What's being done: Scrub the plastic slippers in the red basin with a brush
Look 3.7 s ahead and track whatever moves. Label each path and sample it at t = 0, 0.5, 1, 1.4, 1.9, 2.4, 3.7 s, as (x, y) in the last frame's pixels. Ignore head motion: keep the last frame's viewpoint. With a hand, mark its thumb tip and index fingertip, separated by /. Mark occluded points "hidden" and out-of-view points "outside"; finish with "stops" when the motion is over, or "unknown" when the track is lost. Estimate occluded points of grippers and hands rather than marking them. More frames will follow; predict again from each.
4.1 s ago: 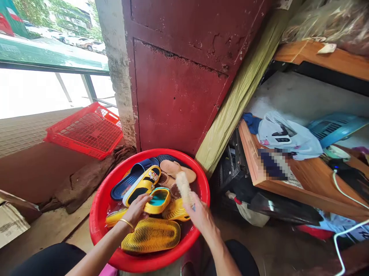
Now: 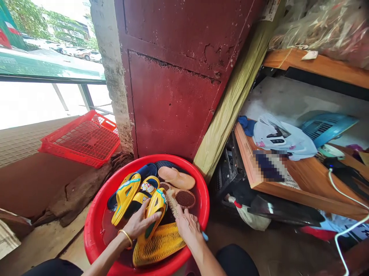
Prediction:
scrub brush with pale bristles and blue handle: (174, 204) (166, 199) (165, 203) (169, 201) (182, 196) (158, 210) (174, 198)
yellow slipper with teal insole: (153, 213) (158, 211) (156, 213) (160, 214) (160, 212) (159, 207) (159, 210)
left hand: (156, 211)/(154, 200) (151, 231)/(155, 208) (151, 227)/(163, 208) (149, 227)/(160, 209) (148, 236)/(155, 214) (156, 214)/(156, 213) (161, 214)/(158, 210)
right hand: (180, 221)/(179, 206) (169, 217)/(169, 212) (171, 218)/(172, 218) (173, 215)/(174, 216) (183, 210)/(185, 208) (167, 225)/(169, 226) (180, 207)/(177, 211)

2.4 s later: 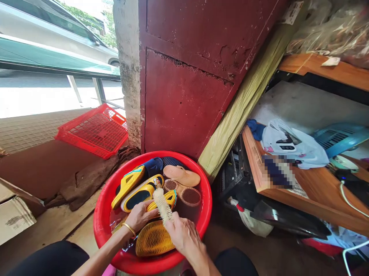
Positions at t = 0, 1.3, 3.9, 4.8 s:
scrub brush with pale bristles and blue handle: (163, 205) (178, 196) (202, 187) (205, 183)
yellow slipper with teal insole: (163, 202) (163, 206) (132, 178) (125, 187)
left hand: (161, 209)/(160, 208) (165, 210)/(162, 206) (144, 186)/(137, 171) (170, 199)/(168, 185)
right hand: (170, 221)/(171, 223) (184, 205)/(180, 209) (204, 188)/(199, 196) (204, 191)/(202, 194)

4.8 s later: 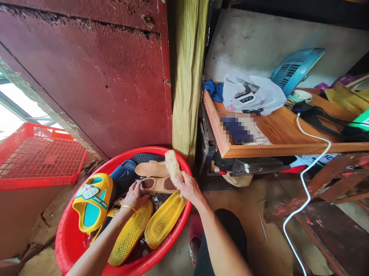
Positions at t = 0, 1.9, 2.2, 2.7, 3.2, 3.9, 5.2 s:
scrub brush with pale bristles and blue handle: (174, 169) (129, 223) (152, 193) (151, 191) (130, 220) (154, 189) (149, 198)
yellow closed-toe slipper with green dinosaur: (131, 232) (130, 215) (132, 221) (131, 216) (139, 213) (137, 227) (135, 225)
left hand: (148, 197)/(144, 185) (128, 230)/(123, 203) (124, 230)/(122, 202) (123, 219)/(128, 206) (127, 221)/(131, 214) (129, 229)/(137, 209) (139, 222)/(139, 208)
right hand: (174, 178)/(174, 181) (140, 233)/(144, 222) (155, 211)/(158, 204) (155, 205)/(159, 201) (142, 228)/(149, 218) (158, 206)/(163, 204) (151, 210)/(153, 207)

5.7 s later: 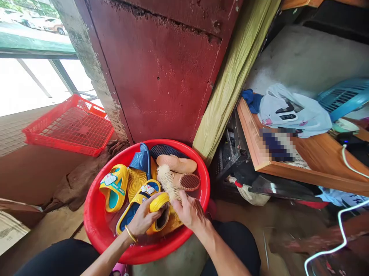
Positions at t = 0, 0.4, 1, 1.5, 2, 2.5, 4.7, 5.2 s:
scrub brush with pale bristles and blue handle: (168, 183) (171, 183) (185, 182) (163, 194) (188, 182) (180, 191) (196, 177) (194, 178)
yellow closed-toe slipper with green dinosaur: (158, 212) (153, 203) (162, 204) (157, 222) (157, 211) (157, 194) hidden (145, 181)
left hand: (161, 211)/(167, 198) (153, 203)/(155, 192) (145, 187)/(162, 191) (160, 199)/(165, 198) unknown
right hand: (172, 200)/(174, 197) (174, 201)/(176, 199) (177, 201)/(180, 189) (161, 223)/(164, 202) (178, 192)/(182, 190) (175, 188)/(172, 189) (189, 189)/(189, 187) (191, 184)/(195, 176)

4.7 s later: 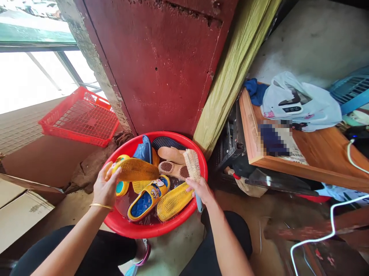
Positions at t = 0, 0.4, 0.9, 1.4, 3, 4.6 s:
scrub brush with pale bristles and blue handle: (193, 169) (192, 169) (189, 167) (164, 179) (163, 169) (150, 181)
yellow cartoon slipper with blue insole: (175, 201) (175, 201) (184, 191) (157, 190) hidden (143, 170)
right hand: (185, 179)/(187, 177) (188, 175)/(193, 167) (189, 169)/(190, 166) (171, 192)/(171, 178) (174, 185)/(172, 177) (159, 194)/(159, 184)

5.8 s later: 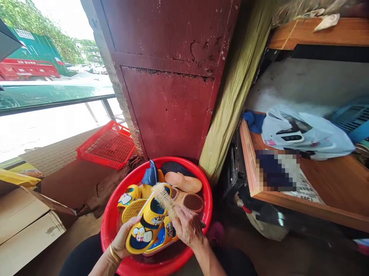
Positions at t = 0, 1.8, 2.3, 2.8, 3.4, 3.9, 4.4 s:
scrub brush with pale bristles and blue handle: (165, 201) (201, 182) (196, 192) (195, 191) (196, 188) (202, 184) (189, 197)
yellow cartoon slipper with blue insole: (149, 219) (131, 206) stops
navy blue plastic slipper: (175, 168) (175, 168) (175, 168) (175, 168) (176, 169) (178, 178) (163, 213)
left hand: (145, 220)/(151, 212) (177, 195)/(179, 185) unknown
right hand: (174, 217)/(172, 205) (204, 193)/(203, 188) (198, 205)/(198, 194) (198, 202)/(198, 192) (198, 198)/(200, 188) (205, 194)/(206, 185) (193, 208)/(194, 197)

